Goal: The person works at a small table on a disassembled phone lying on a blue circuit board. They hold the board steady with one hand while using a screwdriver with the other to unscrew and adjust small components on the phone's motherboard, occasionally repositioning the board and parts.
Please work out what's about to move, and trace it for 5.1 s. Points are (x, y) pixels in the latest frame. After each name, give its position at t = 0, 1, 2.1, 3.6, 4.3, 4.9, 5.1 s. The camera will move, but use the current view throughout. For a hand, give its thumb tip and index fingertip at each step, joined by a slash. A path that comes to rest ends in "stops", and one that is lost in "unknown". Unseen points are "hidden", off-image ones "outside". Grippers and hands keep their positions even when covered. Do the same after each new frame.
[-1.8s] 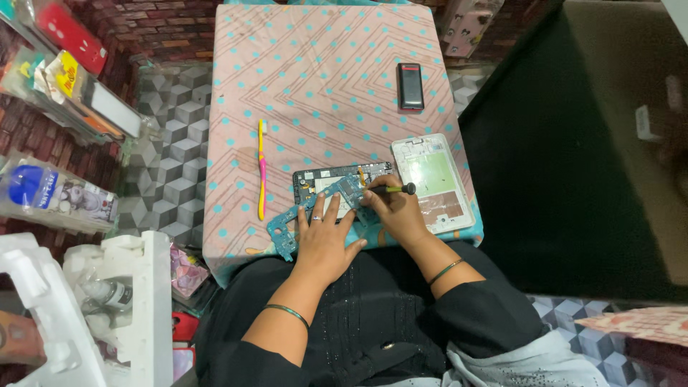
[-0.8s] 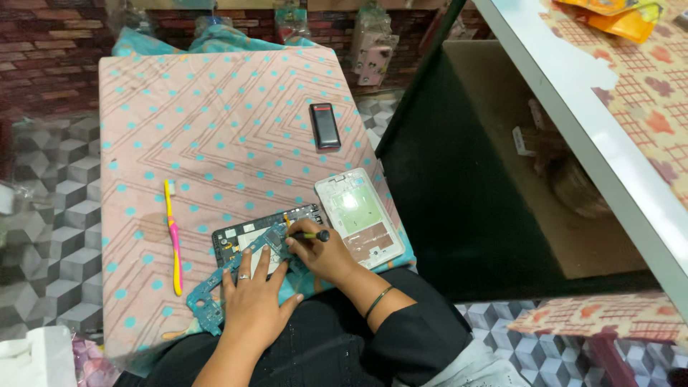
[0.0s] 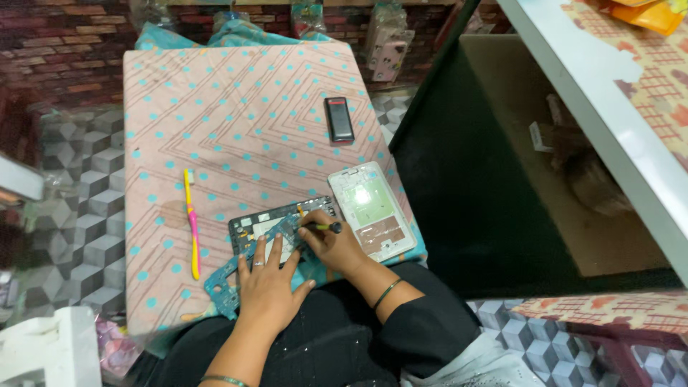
yellow and black screwdriver: (321, 227) (324, 234) (318, 235) (307, 265) (323, 261) stops
blue circuit board: (279, 229) (277, 238) (273, 242) (264, 271) (269, 271) (275, 269) (275, 268)
left hand: (312, 283)/(300, 247) (309, 293)/(296, 257) (307, 298)/(294, 260) (298, 328)/(284, 289) (305, 325)/(290, 287) (309, 326)/(293, 289) (311, 324)/(294, 288)
right hand: (301, 232)/(304, 223) (301, 240)/(301, 232) (293, 243)/(292, 231) (286, 274)/(290, 265) (296, 270)/(298, 259) stops

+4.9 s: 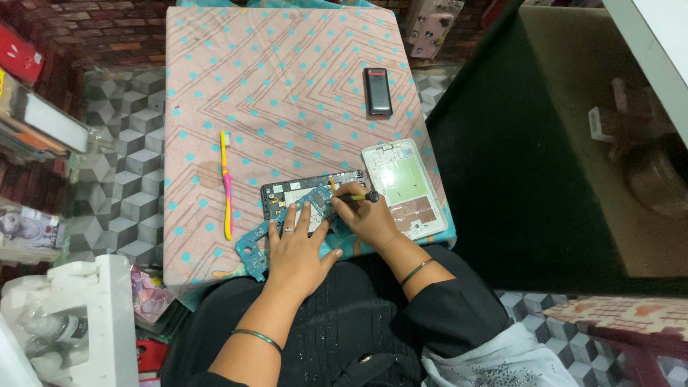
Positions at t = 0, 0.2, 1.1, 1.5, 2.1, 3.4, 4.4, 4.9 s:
yellow and black screwdriver: (358, 197) (358, 196) (358, 198) (355, 199) (347, 196) (356, 186) (342, 189) (349, 179)
blue circuit board: (312, 198) (312, 196) (309, 198) (309, 198) (301, 196) (302, 189) (299, 185) (294, 180)
left hand: (339, 252)/(326, 220) (341, 251)/(328, 218) (337, 252)/(325, 220) (336, 254)/(324, 220) (331, 248)/(318, 216) (329, 244)/(316, 211) (323, 241)/(313, 205) (318, 236)/(309, 202)
right hand: (335, 202)/(339, 195) (336, 201)/(339, 193) (333, 203)/(336, 194) (331, 204)/(334, 195) (322, 199)/(324, 186) (330, 189)/(329, 184) (321, 194)/(322, 185) (322, 181)/(323, 175)

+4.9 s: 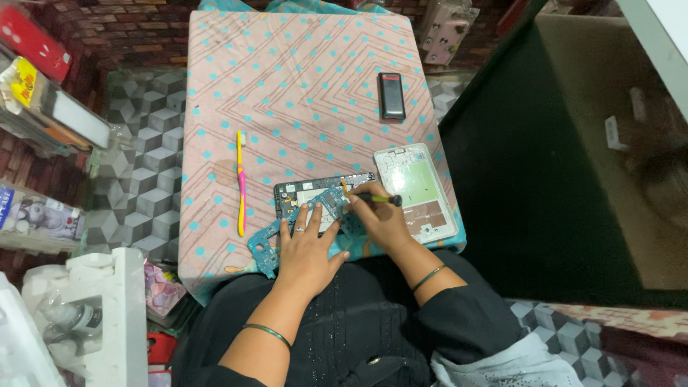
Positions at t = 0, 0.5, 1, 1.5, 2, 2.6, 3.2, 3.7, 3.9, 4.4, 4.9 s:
yellow and black screwdriver: (380, 199) (370, 197) (366, 195) (375, 193) (367, 202) (369, 200) (372, 198) (374, 196) (374, 196) (376, 197) (379, 196)

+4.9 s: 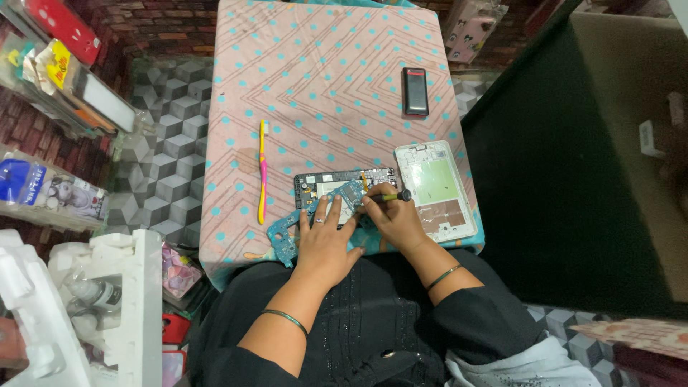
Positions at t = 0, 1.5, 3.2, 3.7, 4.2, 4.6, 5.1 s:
yellow and black screwdriver: (389, 197) (394, 201) (398, 200) (401, 201) (412, 193) (415, 191) (395, 202)
blue circuit board: (343, 192) (357, 190) stops
left hand: (361, 252)/(358, 212) outside/(544, 339) unknown
right hand: (365, 203)/(369, 198) (370, 202)/(371, 195) (373, 202)/(375, 194) (377, 202)/(378, 194) (385, 191)/(385, 183) (388, 192)/(390, 184) (371, 205)/(373, 193)

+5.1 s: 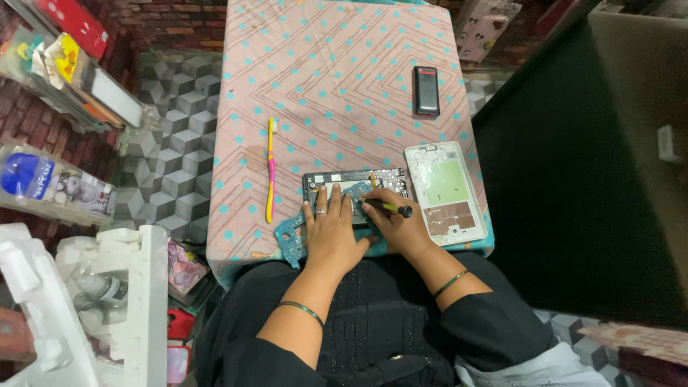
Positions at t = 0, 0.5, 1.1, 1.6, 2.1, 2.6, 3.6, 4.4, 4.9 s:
yellow and black screwdriver: (389, 206) (388, 204) (405, 196) (389, 202) (393, 202) (395, 203) stops

